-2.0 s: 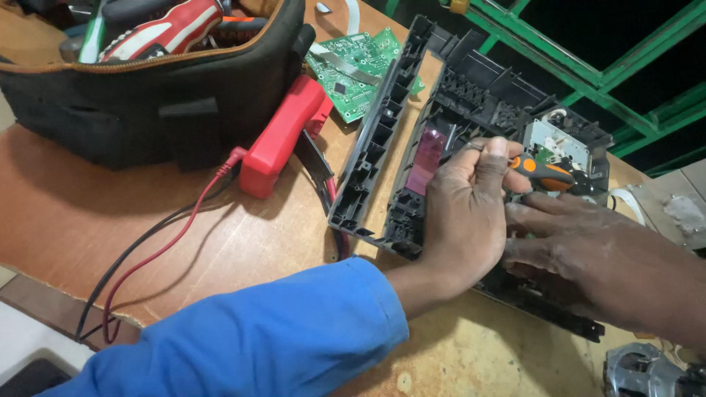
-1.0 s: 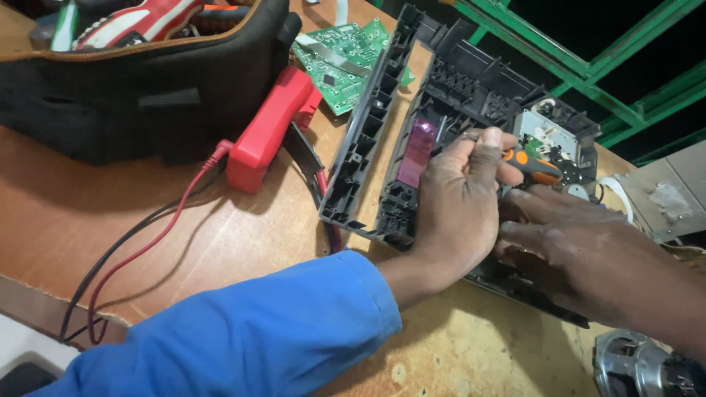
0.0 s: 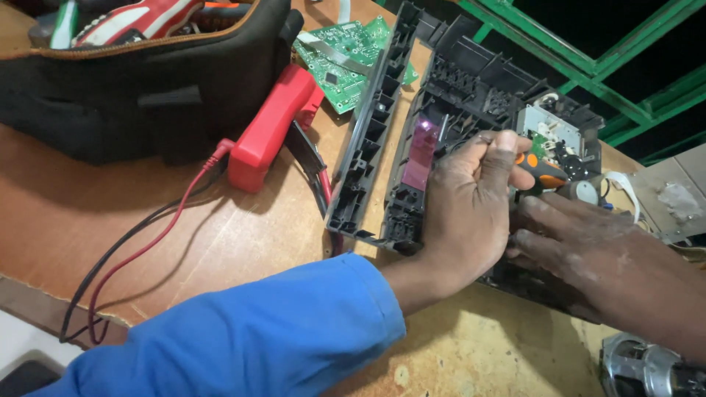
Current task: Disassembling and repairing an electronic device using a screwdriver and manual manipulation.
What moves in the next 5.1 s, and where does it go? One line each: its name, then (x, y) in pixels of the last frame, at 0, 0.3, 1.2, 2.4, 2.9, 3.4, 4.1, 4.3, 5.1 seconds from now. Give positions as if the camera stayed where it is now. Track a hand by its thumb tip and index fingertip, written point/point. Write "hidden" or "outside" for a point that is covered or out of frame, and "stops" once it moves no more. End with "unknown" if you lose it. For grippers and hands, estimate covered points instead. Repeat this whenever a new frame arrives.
left hand: (505, 135)/(531, 150) (503, 136)/(526, 149) (506, 140)/(531, 155) (503, 140)/(529, 154) (510, 142)/(533, 157) (509, 140)/(534, 157) (515, 140)/(538, 156) (517, 141)/(539, 152) (552, 226)/(560, 191)
right hand: (537, 280)/(519, 250) (525, 262)/(509, 250) (539, 264)/(509, 254) (531, 277)/(513, 262) (534, 280)/(503, 259) (542, 272)/(506, 257) (544, 295)/(521, 270) (565, 258)/(529, 251) (584, 322)/(556, 297)

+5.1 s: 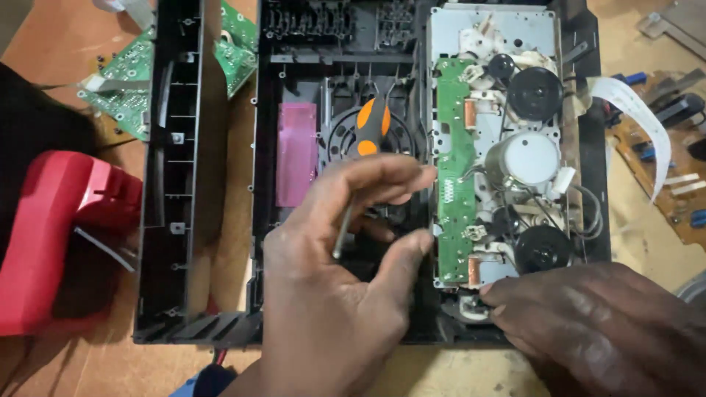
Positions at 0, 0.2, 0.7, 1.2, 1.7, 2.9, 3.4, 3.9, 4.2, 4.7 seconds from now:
orange and black screwdriver: (368, 144) (384, 138) (380, 151) (349, 149) (340, 150) (346, 147) (352, 145) (341, 149) stops
left hand: (421, 234)/(415, 172) (434, 272)/(433, 167) (422, 291)/(425, 168) (361, 280)/(398, 170) (400, 307)/(390, 191) (374, 287)/(399, 184) (401, 292)/(399, 178) (376, 295)/(395, 176) (378, 297)/(401, 168) (375, 289)/(395, 171)
right hand: (525, 367)/(491, 318) (524, 369)/(499, 306) (489, 315)/(479, 291) (456, 299)/(457, 293) (452, 292)/(467, 284) (424, 302)/(423, 286) (429, 293)/(432, 286) (433, 291)/(432, 285) (435, 295)/(430, 274) (422, 288)/(431, 280)

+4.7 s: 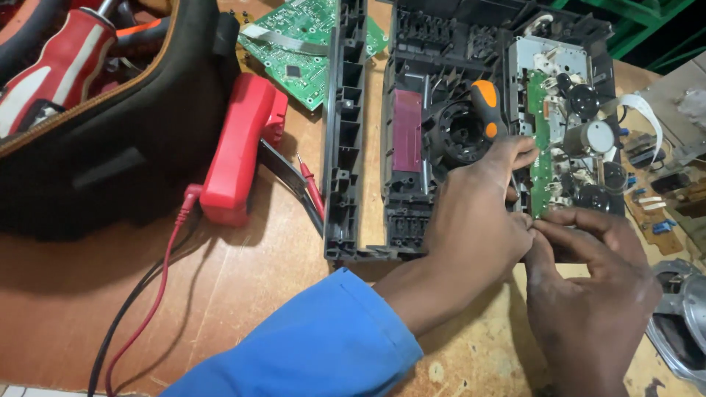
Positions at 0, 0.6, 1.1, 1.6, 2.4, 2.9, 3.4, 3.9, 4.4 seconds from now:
orange and black screwdriver: (492, 125) (495, 127) (498, 127) (502, 136) (651, 179) (642, 225) (615, 235) (611, 234) (634, 239)
left hand: (511, 222)/(532, 141) (524, 229)/(534, 142) (514, 232)/(536, 141) (550, 186)/(559, 144) (559, 263)/(615, 190) (521, 241)/(539, 143) (520, 237)/(533, 143) (519, 238)/(534, 143) (516, 242)/(531, 147)
right hand: (532, 226)/(540, 219) (541, 226)/(543, 223) (536, 228)/(540, 222) (573, 233)/(569, 226) outside/(679, 138) (651, 232)/(665, 217) (620, 245)/(640, 234) (612, 245)/(634, 234) (672, 250)/(659, 210)

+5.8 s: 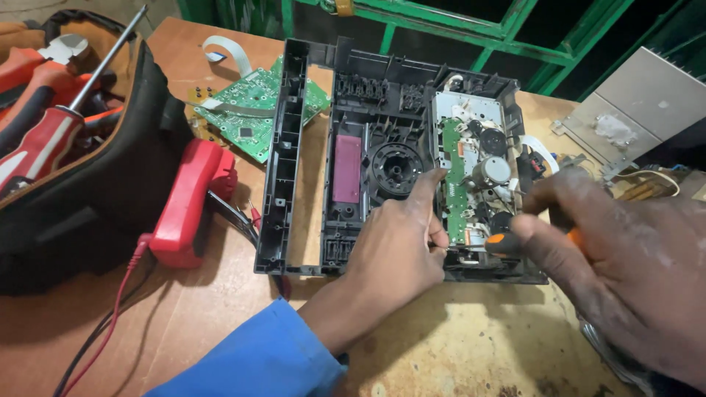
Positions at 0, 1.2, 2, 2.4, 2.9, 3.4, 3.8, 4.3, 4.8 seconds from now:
orange and black screwdriver: (510, 244) (501, 238) (510, 232) (502, 232) (502, 230) (499, 235) (494, 227) (499, 240) (596, 163)
right hand: (525, 234)/(533, 205) (521, 232)/(522, 203) (541, 244)/(544, 190) (524, 238)/(527, 198) (515, 205)/(530, 196) (521, 222)/(523, 200) (493, 210)/(513, 207) (505, 232)/(510, 221) (623, 173)/(606, 150)

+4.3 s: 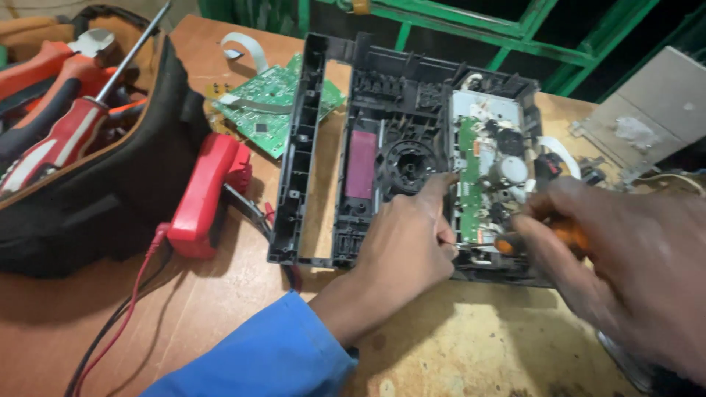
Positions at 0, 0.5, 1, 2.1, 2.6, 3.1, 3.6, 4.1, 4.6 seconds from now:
orange and black screwdriver: (514, 243) (615, 167) (596, 148) (665, 140) (557, 202) (544, 240) (494, 231) (498, 218) (556, 242)
black plastic stereo panel with cassette mechanism: (410, 171) (416, 167) (420, 164) (447, 163) (461, 170) (467, 173) (451, 154) (451, 157) (464, 165)
left hand: (440, 252)/(456, 178) (433, 251)/(471, 175) (405, 216)/(458, 213) (472, 282)/(476, 148) (381, 252)/(460, 175) (380, 194)/(474, 164) (365, 141)/(451, 139) (356, 147)/(444, 143) (350, 159)/(465, 110)
right hand: (521, 235)/(525, 224) (643, 178)/(625, 155) (582, 153)/(571, 165) (642, 154)/(611, 191) (556, 220)/(544, 202) (537, 256)/(542, 262) (500, 251)/(486, 214) (500, 235)/(494, 222) (565, 267)/(541, 262)

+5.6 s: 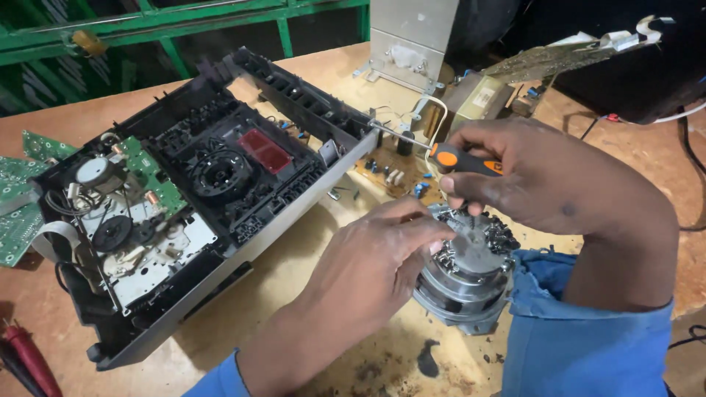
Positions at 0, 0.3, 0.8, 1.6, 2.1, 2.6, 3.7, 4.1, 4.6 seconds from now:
orange and black screwdriver: (452, 159) (444, 161) (451, 145) (364, 194) (186, 195) (246, 221) (252, 226) (246, 230) (240, 230)
small metal screw: hidden hidden (448, 255) (319, 252) (140, 230) hidden hidden hidden hidden
left hand: (423, 247)/(451, 239) (414, 250)/(453, 244) (453, 235)/(452, 236) (310, 260)/(318, 243) (110, 246)/(90, 233) (166, 288)/(187, 285) (169, 291)/(184, 280) (172, 295)/(195, 270) (168, 288)/(194, 270)
right hand: (438, 184)/(445, 183) (433, 184)/(440, 186) (438, 163)/(449, 169) (341, 229)/(345, 228) (168, 239)/(199, 243) (243, 257)/(244, 255) (249, 254)/(264, 263) (252, 252)/(260, 265) (237, 261)/(254, 260)

